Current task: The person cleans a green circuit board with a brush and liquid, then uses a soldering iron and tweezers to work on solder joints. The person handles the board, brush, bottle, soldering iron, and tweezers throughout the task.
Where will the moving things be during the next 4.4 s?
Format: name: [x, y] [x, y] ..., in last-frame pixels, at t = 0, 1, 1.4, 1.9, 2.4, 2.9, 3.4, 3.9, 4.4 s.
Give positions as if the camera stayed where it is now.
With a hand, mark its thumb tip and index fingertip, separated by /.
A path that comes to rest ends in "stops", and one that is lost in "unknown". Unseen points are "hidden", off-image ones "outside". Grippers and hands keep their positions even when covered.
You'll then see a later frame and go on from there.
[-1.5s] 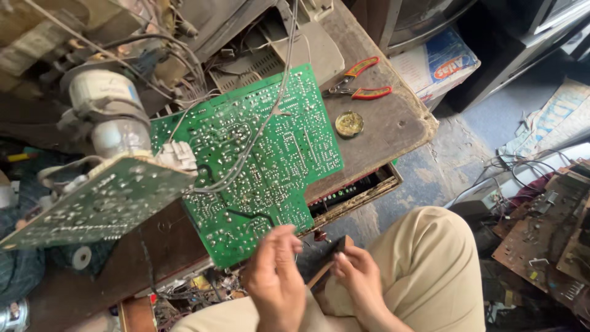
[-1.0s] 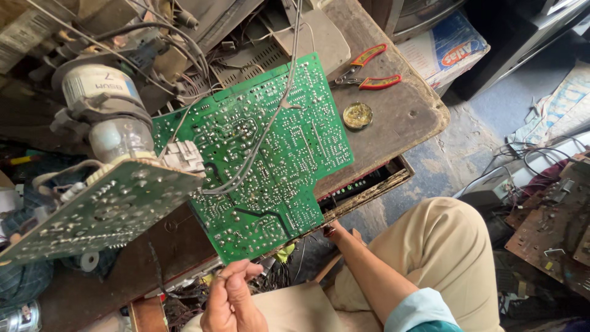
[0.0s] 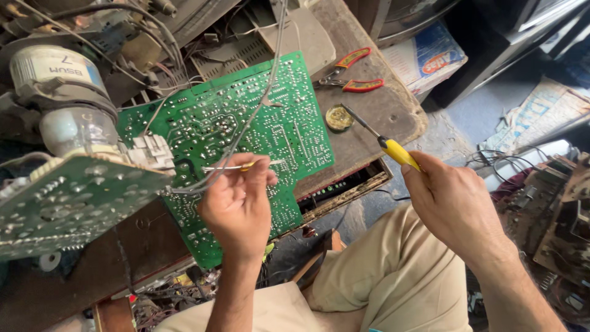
yellow-handled soldering iron: [387, 146] [381, 188] [377, 200] [377, 192] [374, 189] [384, 193] [399, 212] [320, 222] hidden
thin metal tweezers: [243, 166] [264, 165] [265, 164] [265, 166] [264, 164] [263, 167] stops
left hand: [262, 164]/[256, 157] [278, 157]/[266, 155] [280, 157]/[268, 154] [280, 159]/[268, 157] [280, 158]/[267, 155] [278, 160]/[265, 158] stops
right hand: [406, 170]/[411, 161] [401, 211]/[403, 184] [400, 218]/[400, 192] [399, 214]/[400, 187] [395, 210]/[394, 184] [405, 219]/[412, 195] [393, 249]/[397, 222] [318, 208]/[332, 197] [285, 186]/[282, 178]

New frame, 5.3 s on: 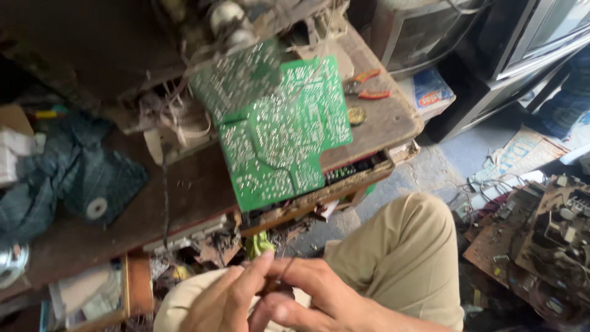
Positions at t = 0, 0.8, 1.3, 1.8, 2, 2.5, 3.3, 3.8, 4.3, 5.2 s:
thin metal tweezers: [279, 275] [421, 149] [363, 138] [358, 146] [357, 149] [349, 154] [352, 158] [351, 152] [353, 138] [356, 139]
left hand: [276, 290]/[264, 252] [319, 148]/[311, 110] [316, 143]/[304, 107] stops
right hand: [278, 300]/[262, 274] [424, 149]/[419, 140] [362, 139]/[359, 133] [356, 149]/[362, 142] [353, 151]/[360, 145] [349, 156]/[357, 150] [350, 159]/[358, 154] [350, 153]/[357, 149] [348, 137]/[356, 133] [352, 144]/[363, 140]

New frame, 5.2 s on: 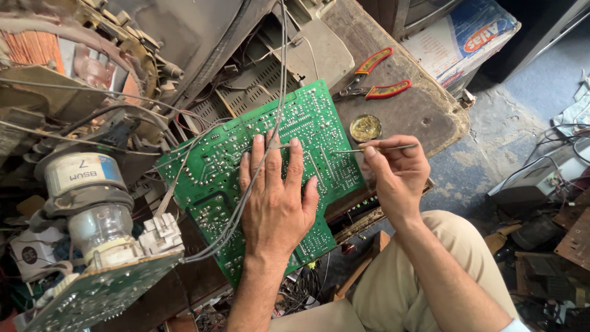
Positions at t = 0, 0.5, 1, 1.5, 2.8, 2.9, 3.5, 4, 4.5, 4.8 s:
thin metal tweezers: [373, 148] [373, 151] [366, 149] [367, 141] [361, 151] [359, 149] [350, 152] [359, 155] [368, 156] [364, 161]
right hand: [369, 155]/[382, 147] [366, 155]/[376, 147] [361, 150]/[372, 142] [363, 141]/[373, 136] [354, 151]/[366, 144] [353, 152]/[365, 145] [349, 152]/[359, 144] [355, 156]/[367, 147] [361, 160]/[372, 152] [360, 161]/[370, 153]

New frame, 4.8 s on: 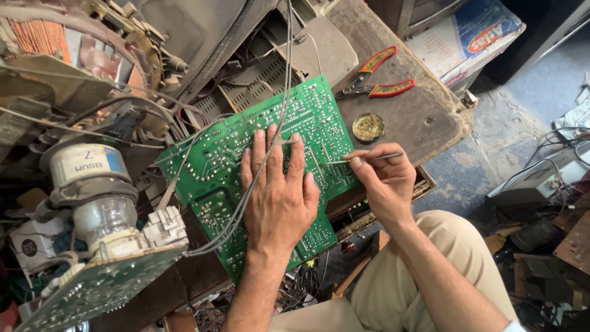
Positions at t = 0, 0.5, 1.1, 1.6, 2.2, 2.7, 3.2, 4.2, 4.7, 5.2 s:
thin metal tweezers: [365, 159] [360, 162] [373, 158] [369, 166] [373, 167] [374, 170] [370, 174] [369, 170] [375, 159] [376, 154]
right hand: [361, 159]/[371, 151] [357, 165]/[367, 157] [364, 163]/[375, 155] [364, 168]/[375, 161] [365, 171]/[377, 165] [370, 172]/[383, 167] [361, 178]/[374, 171] [371, 169]/[384, 161] [372, 160]/[385, 152] [370, 158]/[383, 150]

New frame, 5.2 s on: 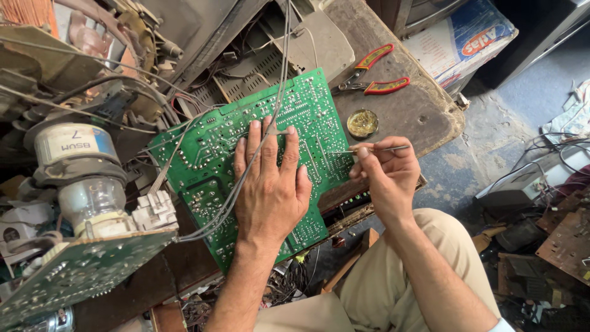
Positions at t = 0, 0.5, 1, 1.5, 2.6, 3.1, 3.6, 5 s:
thin metal tweezers: [369, 150] [364, 148] [383, 142] [367, 150] [361, 140] [360, 134] [362, 132] [362, 140]
right hand: [363, 155]/[376, 147] [360, 151]/[372, 143] [380, 144]/[391, 137] [365, 154]/[378, 145] [357, 143]/[370, 135] [358, 134]/[370, 127] [357, 134]/[370, 127] [358, 142]/[371, 134]

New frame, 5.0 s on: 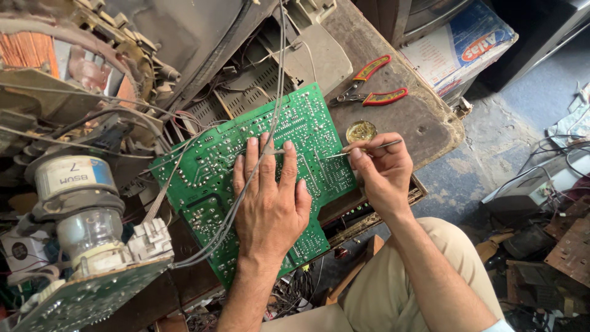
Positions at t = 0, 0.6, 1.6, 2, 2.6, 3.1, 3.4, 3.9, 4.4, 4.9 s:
thin metal tweezers: [363, 150] [373, 151] [364, 153] [362, 159] [361, 168] [369, 173] [374, 171] [364, 176] [351, 180] [354, 151]
right hand: [359, 152]/[372, 144] [368, 153]/[382, 146] [360, 154]/[373, 147] [359, 160]/[373, 153] [359, 171]/[373, 163] [366, 174]/[380, 167] [368, 176]/[381, 170] [357, 180]/[371, 171] [351, 181]/[365, 171] [349, 155]/[363, 148]

